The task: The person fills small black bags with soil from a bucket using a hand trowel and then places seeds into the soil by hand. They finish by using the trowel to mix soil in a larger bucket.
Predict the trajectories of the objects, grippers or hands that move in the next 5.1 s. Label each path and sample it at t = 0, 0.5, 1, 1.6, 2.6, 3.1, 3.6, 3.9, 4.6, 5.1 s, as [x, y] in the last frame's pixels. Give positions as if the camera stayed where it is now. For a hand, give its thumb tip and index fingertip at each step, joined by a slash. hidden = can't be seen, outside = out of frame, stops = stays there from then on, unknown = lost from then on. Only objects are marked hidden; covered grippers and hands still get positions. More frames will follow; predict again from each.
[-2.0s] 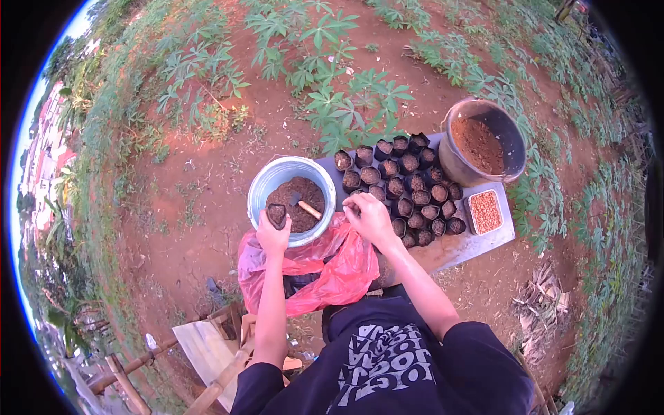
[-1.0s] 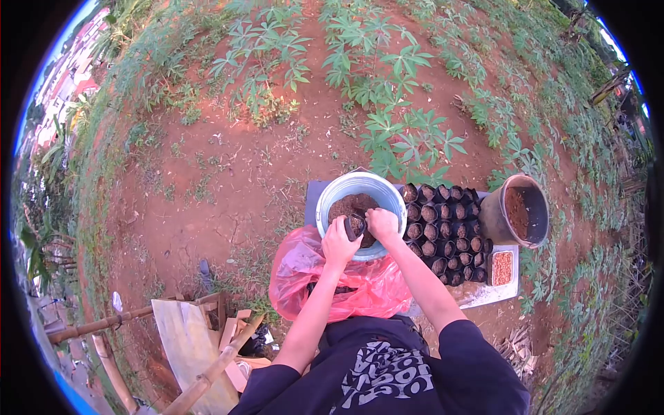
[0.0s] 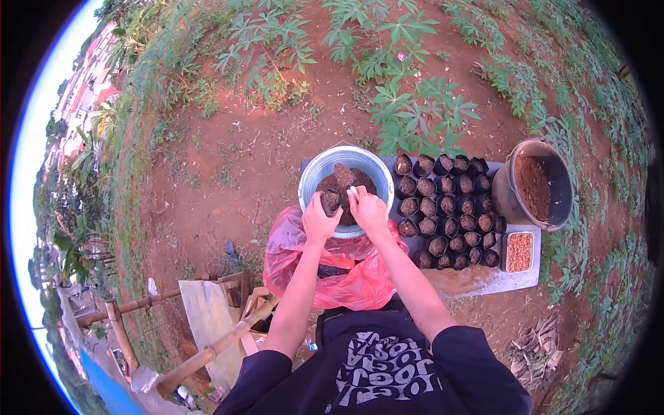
small black planting bag: [330, 202] [331, 204] [330, 203] [327, 203] [326, 204] [311, 203] [312, 203] [314, 210] [323, 216] [326, 208]
hand trowel with wooden handle: [348, 183] [344, 187] [343, 187] [337, 192] [352, 182] [347, 181] [344, 182] [334, 216] [339, 225] [345, 215]
left hand: [339, 208]/[321, 192] [340, 211]/[322, 196] [341, 209]/[322, 196] [341, 208]/[320, 195] [339, 207]/[320, 195] [331, 205]/[311, 195] [324, 207]/[307, 191] [325, 214]/[312, 197] [330, 226]/[323, 205] [336, 221]/[325, 198]
right hand: [350, 192]/[358, 193] [348, 197]/[357, 198] [348, 198]/[356, 193] [343, 204]/[349, 196] [356, 194]/[365, 192] [352, 192]/[361, 191] [350, 195]/[356, 192] [341, 226]/[349, 217] [343, 230]/[351, 221] [351, 219]/[360, 216]

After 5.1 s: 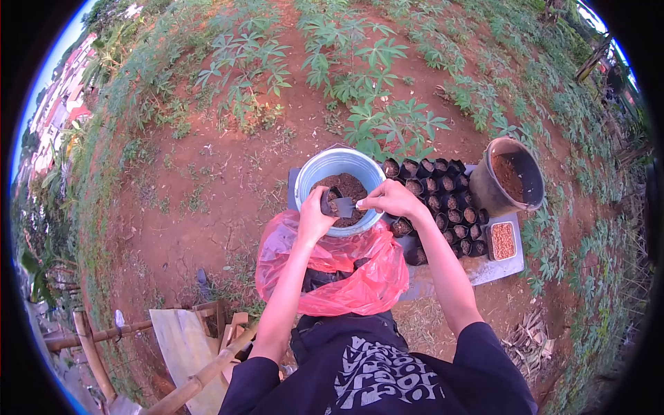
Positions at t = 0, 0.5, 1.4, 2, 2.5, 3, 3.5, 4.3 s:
small black planting bag: [330, 202] [322, 202] [321, 199] [325, 215] [452, 267] [486, 269] [476, 266] [474, 266]
left hand: [340, 215]/[329, 192] [335, 210]/[318, 192] [334, 214]/[319, 187] [344, 226]/[333, 210] [449, 279]/[448, 255] [489, 276]/[487, 258] [475, 265]/[467, 258] [473, 267]/[471, 261]
right hand: [362, 206]/[367, 206] [368, 194]/[369, 199] [362, 214]/[364, 213] [359, 222]/[361, 216] [469, 269]/[468, 262] [495, 265]/[492, 262] [485, 265]/[485, 264] [479, 266]/[479, 259]

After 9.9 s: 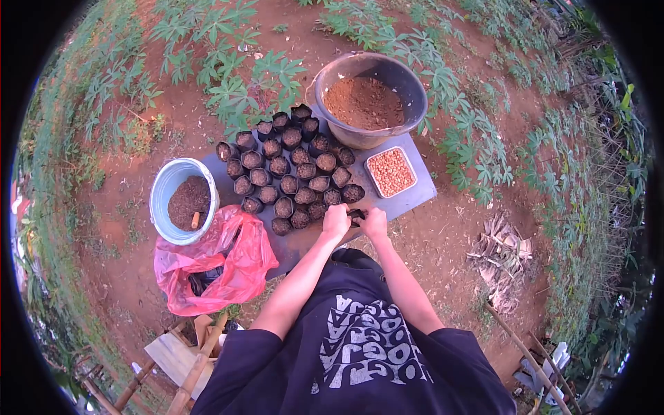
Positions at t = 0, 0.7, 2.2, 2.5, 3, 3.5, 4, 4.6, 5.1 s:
left hand: [350, 217]/[347, 211] [350, 216]/[344, 211] [373, 196]/[373, 194] [371, 196]/[370, 193] [362, 195]/[361, 191] [353, 200]/[351, 197] [345, 207]/[344, 203] [344, 209]/[345, 205] [350, 214]/[348, 210]
right hand: [356, 221]/[362, 211] [360, 219]/[364, 212] [392, 181]/[392, 175] [392, 183]/[390, 179] [394, 177]/[393, 169] [379, 182]/[380, 179] [386, 174]/[386, 168] [387, 180]/[389, 172] [389, 175]/[394, 170]

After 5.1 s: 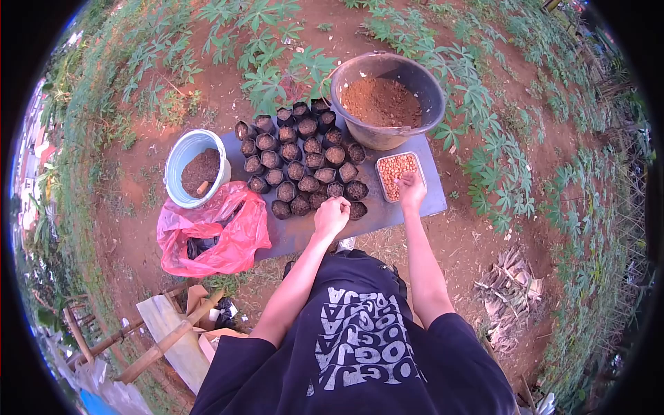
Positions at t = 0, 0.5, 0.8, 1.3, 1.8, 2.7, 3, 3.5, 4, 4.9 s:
left hand: [347, 208]/[347, 205] [348, 214]/[343, 210] [349, 220]/[342, 216] [349, 221]/[342, 218] [353, 214]/[342, 209] stops
right hand: [396, 178]/[402, 174] [357, 213]/[357, 209] [361, 215]/[359, 212] [358, 215]/[357, 214] [366, 209]/[371, 204] [361, 214]/[366, 206] stops

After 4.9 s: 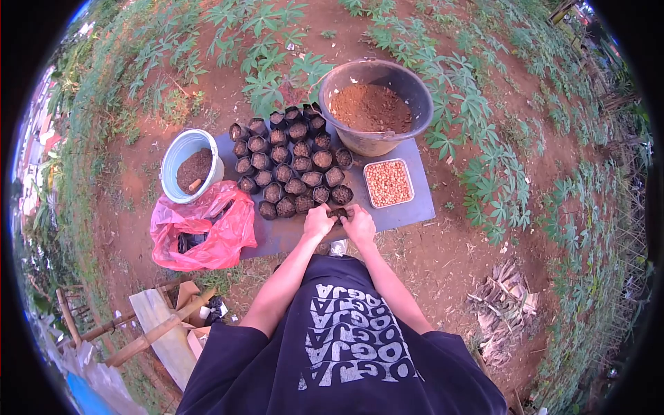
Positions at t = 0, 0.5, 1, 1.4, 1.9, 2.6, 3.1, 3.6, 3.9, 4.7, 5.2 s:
small black planting bag: [338, 215] [322, 227] [258, 249] [211, 257] [162, 246] [167, 181] [168, 176] [172, 169] [172, 169] [186, 166] [177, 167]
hand trowel with wooden handle: [196, 184] [196, 184] [196, 184] [196, 184] [195, 184] [219, 175] [214, 179] [208, 150] [205, 151] [206, 139] [207, 146]
left hand: [336, 217]/[329, 212] [320, 232]/[318, 224] [247, 230]/[265, 223] [201, 245]/[210, 244] [153, 242]/[156, 239] [157, 175]/[163, 172] [160, 171]/[164, 167] [163, 165]/[170, 160] [164, 164]/[168, 161] [177, 162]/[184, 159] [171, 161]/[176, 159]
right hand: [344, 219]/[350, 212] [328, 218]/[329, 215] [259, 237]/[256, 230] [212, 247]/[211, 243] [174, 190]/[177, 183] [199, 175]/[206, 172] [188, 182]/[198, 178] [188, 159]/[198, 159] [185, 159]/[195, 159] [185, 154]/[193, 150] [189, 157]/[196, 153]

